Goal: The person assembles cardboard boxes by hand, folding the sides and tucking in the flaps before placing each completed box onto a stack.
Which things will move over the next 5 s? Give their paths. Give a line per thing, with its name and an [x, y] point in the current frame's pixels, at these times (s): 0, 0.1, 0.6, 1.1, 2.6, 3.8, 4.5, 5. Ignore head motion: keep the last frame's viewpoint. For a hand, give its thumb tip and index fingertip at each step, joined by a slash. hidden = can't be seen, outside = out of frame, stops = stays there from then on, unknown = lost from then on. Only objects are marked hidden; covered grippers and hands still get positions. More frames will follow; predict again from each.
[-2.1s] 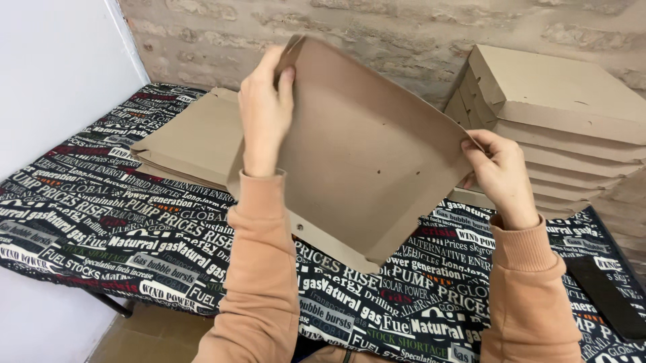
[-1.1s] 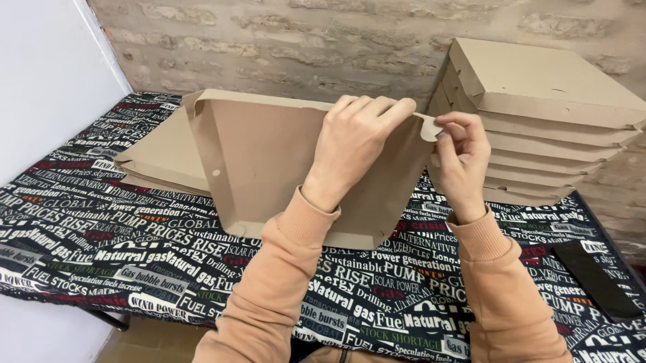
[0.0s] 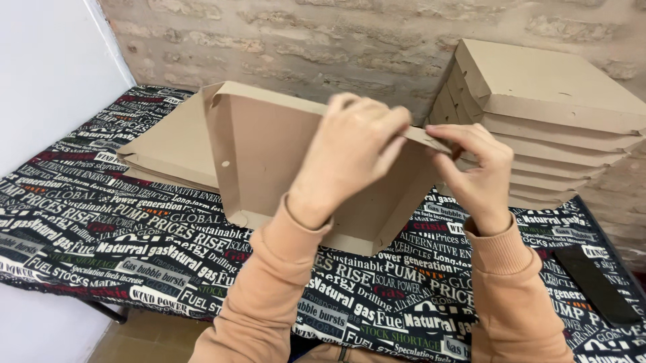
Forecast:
brown cardboard box base: [318, 169] [327, 166] [320, 129] [302, 178] [307, 183] [293, 140] [327, 173] [324, 173]
left hand: [399, 142]/[405, 126] [356, 120]/[359, 103] [232, 61]/[242, 42] [373, 117]/[404, 107] [399, 138]/[414, 133] [238, 64]/[252, 35] [407, 120]/[429, 115] [419, 141]/[429, 135]
right hand: [428, 145]/[428, 132] [444, 140]/[438, 130] [440, 156]/[431, 139] [421, 145]/[438, 105] [429, 151]/[438, 142] [397, 162]/[410, 171] [468, 122]/[454, 114] [437, 139]/[428, 109]

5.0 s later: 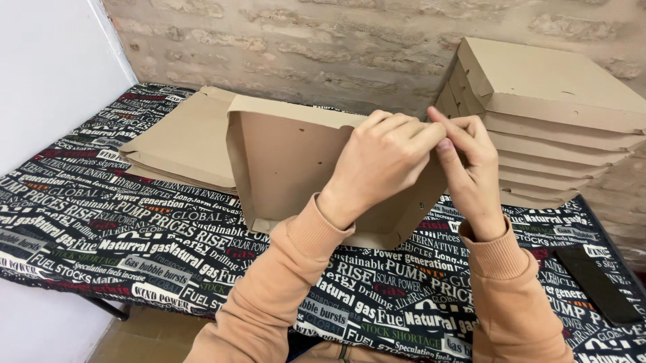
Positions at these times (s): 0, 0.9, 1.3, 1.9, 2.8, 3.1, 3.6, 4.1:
brown cardboard box base: [328, 171] [319, 165] [307, 170] [330, 174] [344, 174] stops
brown cardboard box lid: [194, 136] [194, 136] [194, 136] [194, 136] [211, 138] [210, 139] [205, 135] [285, 208]
left hand: [424, 140]/[434, 134] [339, 94]/[345, 97] [356, 89]/[370, 86] [250, 112]/[258, 106] [267, 182]/[256, 182] [267, 177]/[259, 180] [249, 155]/[251, 167] [365, 255]/[364, 256]
right hand: [442, 138]/[434, 108] [410, 152]/[447, 101] [336, 229]/[331, 226] [362, 203]/[357, 198] [367, 202]/[357, 190] [352, 213]/[343, 205] [353, 213]/[344, 206] [376, 162]/[362, 159]

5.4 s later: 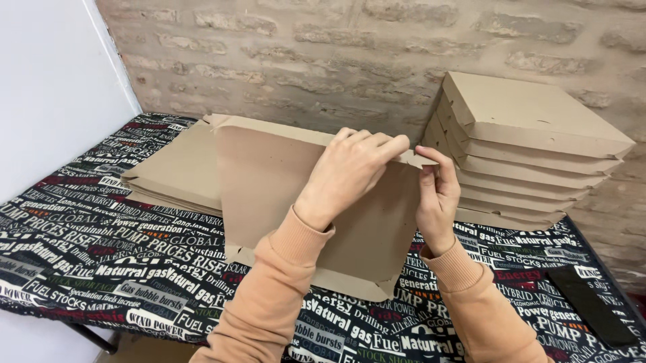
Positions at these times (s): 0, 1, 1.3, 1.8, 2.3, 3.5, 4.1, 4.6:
brown cardboard box lid: [318, 207] [294, 178] [295, 159] [324, 195] [317, 194] [318, 197] [310, 205] [300, 206]
left hand: [388, 156]/[399, 149] [304, 100]/[320, 85] [190, 87]/[192, 86] [336, 138]/[354, 127] [383, 149]/[398, 146] [252, 130]/[259, 71] [382, 154]/[395, 153] [383, 164]/[394, 152]
right hand: [431, 165]/[423, 147] [400, 199]/[384, 171] [414, 166]/[447, 133] [416, 163]/[417, 144] [433, 168]/[415, 145] [421, 166]/[423, 148] [439, 166]/[416, 148] [409, 180]/[418, 141]

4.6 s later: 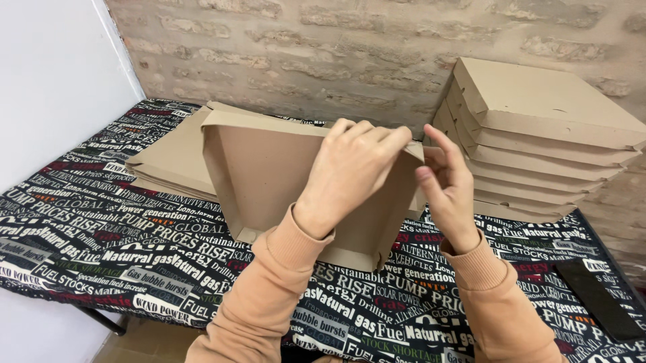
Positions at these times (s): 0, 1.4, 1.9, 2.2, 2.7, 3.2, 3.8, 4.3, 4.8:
brown cardboard box base: [416, 204] [416, 204] [416, 204] [416, 204] [416, 204] [416, 204] [416, 204] [416, 204] [354, 186]
brown cardboard box lid: [308, 192] [321, 179] [313, 178] [311, 179] [325, 171] [381, 127] [366, 157] [369, 150] [357, 148]
left hand: [393, 151]/[404, 138] [395, 149]/[402, 150] [403, 161]/[404, 155] [392, 155]/[401, 141] [231, 126]/[242, 119] [294, 108]/[307, 95] [326, 169]/[327, 149] [316, 166]/[317, 161] [321, 150]/[303, 153]
right hand: [419, 167]/[430, 127] [440, 163]/[414, 145] [416, 163]/[429, 134] [398, 179]/[404, 151] [418, 173]/[425, 146] [468, 136]/[464, 129] [420, 189]/[421, 173] [413, 191]/[412, 190] [401, 195]/[412, 177]

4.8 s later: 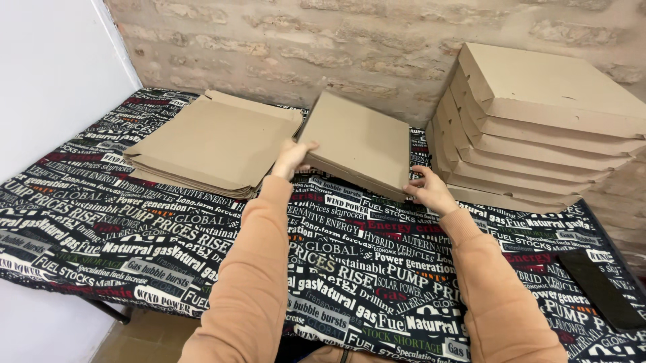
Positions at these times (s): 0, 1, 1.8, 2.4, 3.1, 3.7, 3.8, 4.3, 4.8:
brown cardboard box lid: [358, 139] [636, 43] [564, 77] stops
brown cardboard box blank: [217, 139] [217, 139] [217, 139] [208, 141] [204, 137] [293, 219] [301, 216] [320, 173] [329, 195]
left hand: [321, 141]/[302, 144] [478, 107]/[507, 101] [462, 161]/[483, 136] [255, 189]/[247, 173] [248, 163]/[247, 170] [376, 279]/[374, 274] [379, 296]/[377, 285] [381, 136]/[404, 77] [409, 143]/[418, 138]
right hand: [402, 187]/[414, 168] [379, 198]/[385, 194] [389, 200]/[392, 196] [374, 201]/[374, 193] [374, 201]/[372, 192] [380, 176]/[374, 173] [385, 182]/[383, 169] [423, 159]/[437, 145] [468, 143]/[463, 136]

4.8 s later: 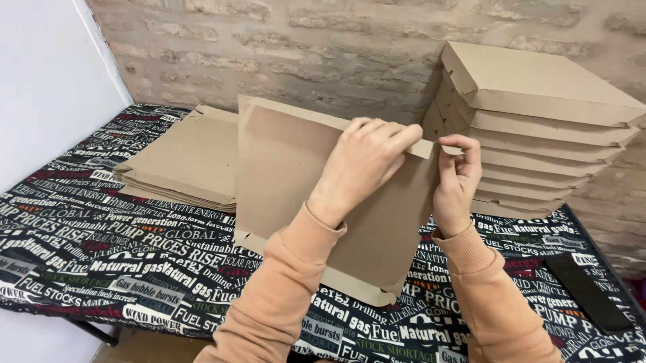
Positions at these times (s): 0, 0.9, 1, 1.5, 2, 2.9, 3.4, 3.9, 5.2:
brown cardboard box blank: [328, 197] [312, 197] [311, 197] [283, 166] [318, 177] [301, 177] [298, 182] [297, 176] [296, 197]
left hand: [400, 148]/[408, 143] [407, 164]/[416, 142] [408, 164]/[413, 152] [257, 79]/[264, 75] [271, 126]/[290, 84] [389, 165]/[387, 163] [392, 131]/[395, 146] [403, 132]/[406, 142] [391, 150]/[399, 142]
right hand: [454, 147]/[449, 141] [427, 163]/[413, 134] [422, 165]/[417, 129] [390, 190]/[377, 164] [413, 162]/[409, 149] [433, 158]/[406, 138] [422, 163]/[417, 160] [423, 171]/[427, 143] [407, 175]/[435, 129]

